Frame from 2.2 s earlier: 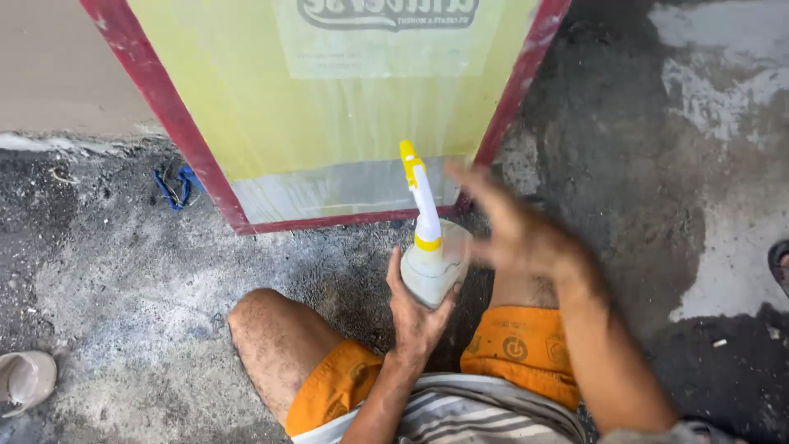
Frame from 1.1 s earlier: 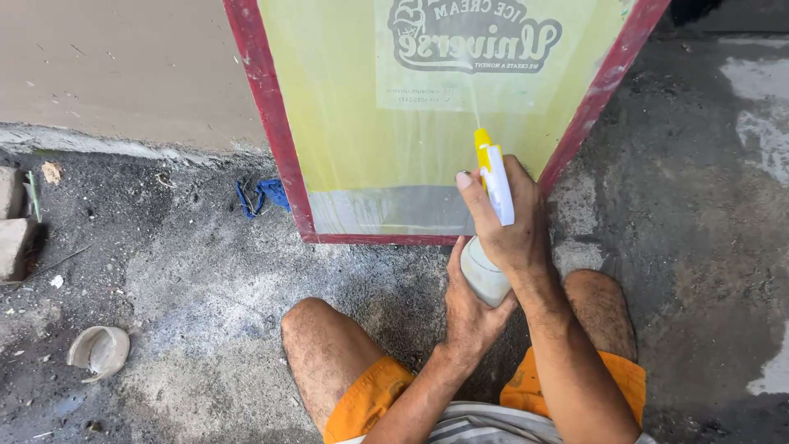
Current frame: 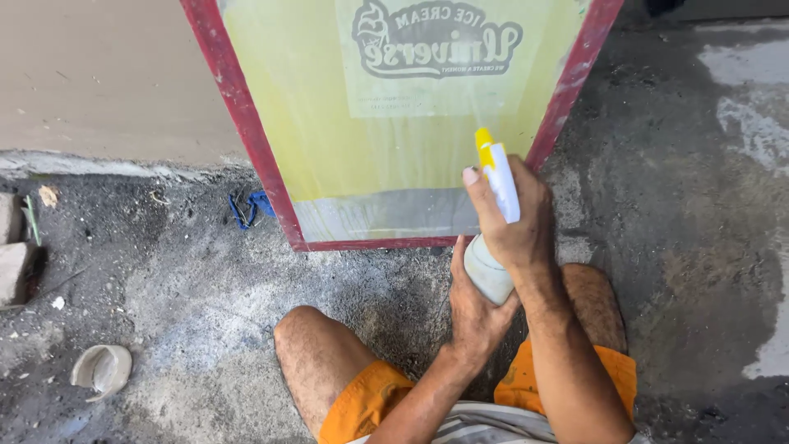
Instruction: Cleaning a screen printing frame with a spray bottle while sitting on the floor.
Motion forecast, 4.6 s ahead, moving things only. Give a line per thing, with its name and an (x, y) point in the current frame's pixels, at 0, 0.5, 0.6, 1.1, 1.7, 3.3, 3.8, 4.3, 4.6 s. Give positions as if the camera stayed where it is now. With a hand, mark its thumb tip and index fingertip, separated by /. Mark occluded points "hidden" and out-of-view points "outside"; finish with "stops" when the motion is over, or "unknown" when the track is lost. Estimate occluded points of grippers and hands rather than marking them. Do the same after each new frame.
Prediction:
white spray bottle with yellow nozzle: (492, 245) (522, 257) (526, 256) (533, 254) (544, 311) hidden hidden (463, 365) (470, 353)
left hand: (527, 288)/(459, 238) (547, 304)/(479, 245) (554, 303)/(479, 247) (561, 298)/(479, 243) (686, 366)/(773, 251) unknown
right hand: (471, 173)/(485, 174) (510, 189)/(523, 177) (514, 192)/(524, 178) (519, 189)/(528, 181) (552, 262)/(565, 236) outside unknown

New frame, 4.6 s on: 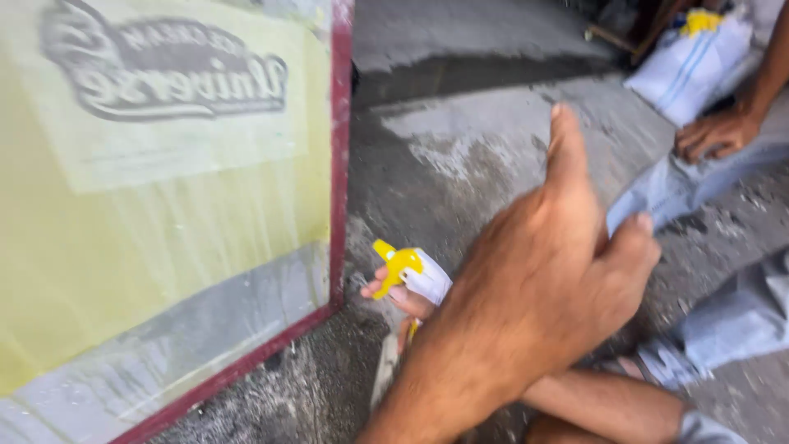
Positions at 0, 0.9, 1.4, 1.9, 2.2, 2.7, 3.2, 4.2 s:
white spray bottle with yellow nozzle: (407, 335) (471, 344) (409, 317) (376, 292) (408, 290) (341, 273) (328, 295) (334, 300)
left hand: (645, 228)/(548, 119) (365, 201)/(263, 155) (410, 344)/(364, 250) (364, 317)/(372, 285) (312, 302)/(302, 251) (378, 328)/(292, 290) (363, 328)/(291, 298) (374, 324)/(295, 300)
right hand: (399, 285)/(389, 271) (472, 273)/(455, 257) (406, 248)/(389, 225) (344, 230)/(341, 172) (384, 226)/(392, 160) (305, 207)/(299, 158) (279, 226)/(272, 175) (277, 232)/(272, 183)

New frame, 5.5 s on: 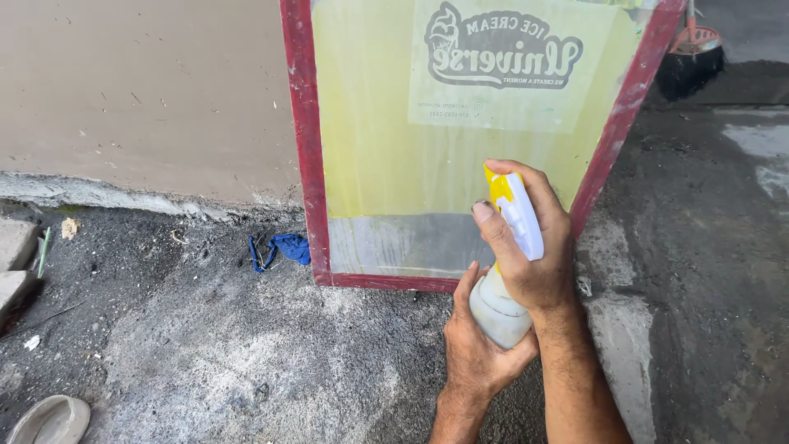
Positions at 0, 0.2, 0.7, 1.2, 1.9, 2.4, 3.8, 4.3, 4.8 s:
white spray bottle with yellow nozzle: (504, 280) (504, 279) (502, 280) (504, 280) (495, 289) (498, 286) (532, 298) (560, 291) (567, 291)
left hand: (541, 327)/(471, 263) (538, 326)/(468, 263) (534, 328)/(466, 257) (536, 330)/(467, 258) (537, 323)/(463, 262) (542, 329)/(465, 267) (569, 339)/(494, 270) (585, 343)/(521, 262) (583, 346)/(525, 260)
right hand: (478, 211)/(490, 165) (478, 210)/(488, 166) (484, 211)/(499, 160) (482, 219)/(499, 164) (469, 226)/(483, 170) (470, 226)/(482, 174) (518, 219)/(536, 177) (562, 208)/(591, 171) (577, 211)/(603, 172)

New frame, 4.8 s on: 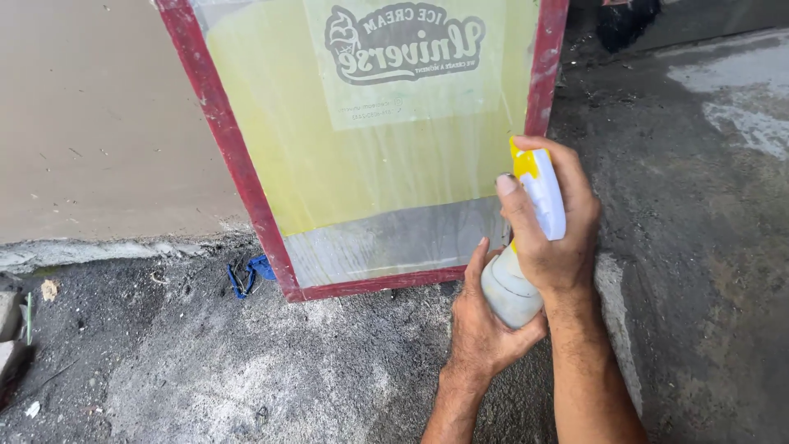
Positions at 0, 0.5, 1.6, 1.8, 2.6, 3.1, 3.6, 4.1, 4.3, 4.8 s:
white spray bottle with yellow nozzle: (515, 261) (514, 262) (463, 276) (463, 276) (464, 267) (467, 251) (482, 237) (471, 227) (473, 219) (454, 190)
left hand: (545, 311)/(479, 238) (524, 329)/(466, 233) (490, 365)/(425, 260) (480, 337)/(430, 265) (476, 324)/(421, 250) (480, 314)/(424, 239) (476, 299)/(418, 216) (462, 80)/(492, 94) (474, 73)/(496, 92) (484, 260)/(418, 203)
right hand: (503, 184)/(520, 142) (488, 204)/(512, 143) (452, 197)/(468, 155) (450, 196)/(468, 153) (454, 183)/(472, 145) (455, 159)/(473, 124) (452, 155)/(476, 110) (463, 144)/(479, 108) (465, 144)/(467, 119) (436, 118)/(432, 102)

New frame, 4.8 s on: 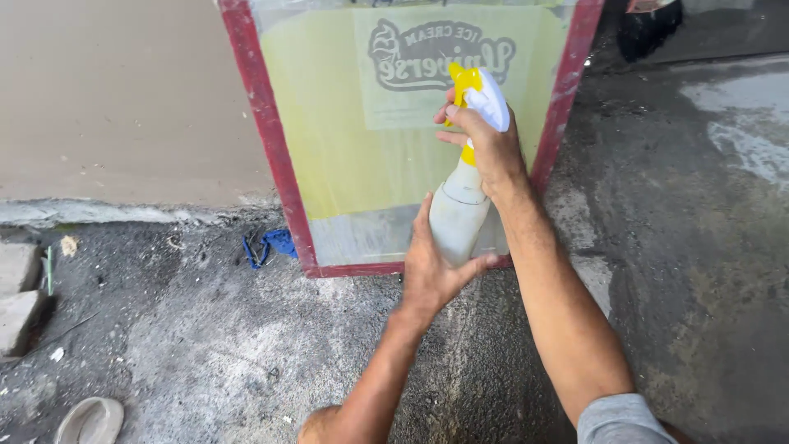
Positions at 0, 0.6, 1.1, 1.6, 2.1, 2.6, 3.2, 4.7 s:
white spray bottle with yellow nozzle: (464, 185) (462, 184) (465, 175) (465, 173) (466, 172) (466, 171) (465, 174) (433, 259)
left hand: (487, 256)/(428, 195) (474, 243)/(429, 194) (476, 232)/(431, 185) (477, 232)/(433, 185) (478, 232)/(434, 184) (478, 231)/(434, 183) (480, 231)/(436, 182) (461, 292)/(421, 257)
right hand: (453, 112)/(450, 96) (453, 106)/(457, 96) (459, 93)/(459, 94) (460, 93)/(458, 97) (461, 92)/(460, 97) (460, 90)/(458, 95) (460, 90)/(459, 94) (411, 194)/(421, 186)

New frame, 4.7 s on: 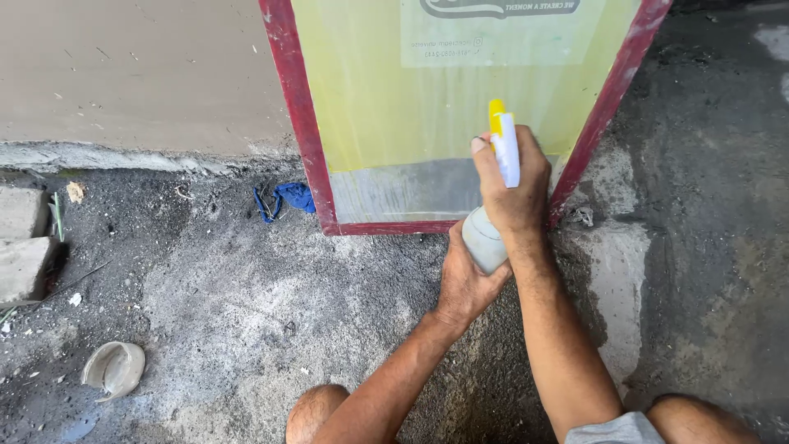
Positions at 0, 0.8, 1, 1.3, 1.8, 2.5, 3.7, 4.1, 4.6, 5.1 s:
white spray bottle with yellow nozzle: (489, 220) (475, 217) (474, 218) (470, 221) (469, 222) (465, 220) (461, 221) (462, 225) (465, 229) (468, 228)
left hand: (516, 256)/(470, 217) (511, 253)/(459, 215) (509, 254)/(458, 216) (508, 256)/(457, 219) (505, 256)/(454, 218) (501, 253)/(449, 220) (498, 254)/(445, 220) (500, 258)/(448, 223) stops
right hand: (475, 146)/(485, 136) (449, 148)/(461, 136) (452, 146)/(463, 138) (445, 149)/(457, 141) (442, 148)/(454, 140) (437, 151)/(446, 140) (434, 151)/(443, 140) (434, 155)/(443, 149) (439, 160)/(450, 150) (442, 159)/(454, 150)

